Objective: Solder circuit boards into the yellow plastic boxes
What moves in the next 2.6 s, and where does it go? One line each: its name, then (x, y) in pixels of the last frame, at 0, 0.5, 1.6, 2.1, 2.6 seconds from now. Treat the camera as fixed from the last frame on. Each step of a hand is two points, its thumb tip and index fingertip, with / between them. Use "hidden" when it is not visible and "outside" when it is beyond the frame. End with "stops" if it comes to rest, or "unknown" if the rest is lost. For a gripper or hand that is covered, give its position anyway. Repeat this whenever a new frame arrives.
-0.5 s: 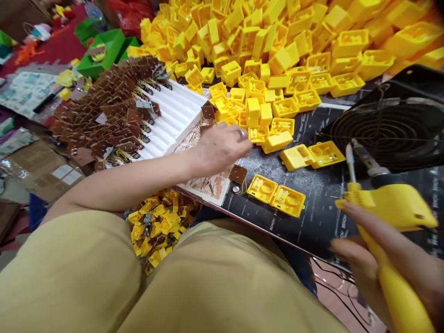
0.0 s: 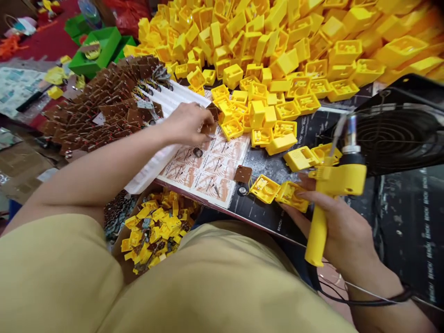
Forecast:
yellow soldering gun: (339, 179) (385, 158) (376, 171) (367, 211) (358, 247)
yellow plastic box: (264, 189) (264, 189) (259, 181) hidden hidden
brown circuit board with wires: (208, 128) (269, 131) hidden hidden hidden
left hand: (212, 137)/(213, 129) (285, 127)/(290, 127) (287, 172)/(280, 175) (269, 185)/(268, 187) (270, 184)/(269, 185)
right hand: (282, 203)/(293, 192) (296, 189)/(320, 178) (285, 204)/(314, 185) unknown

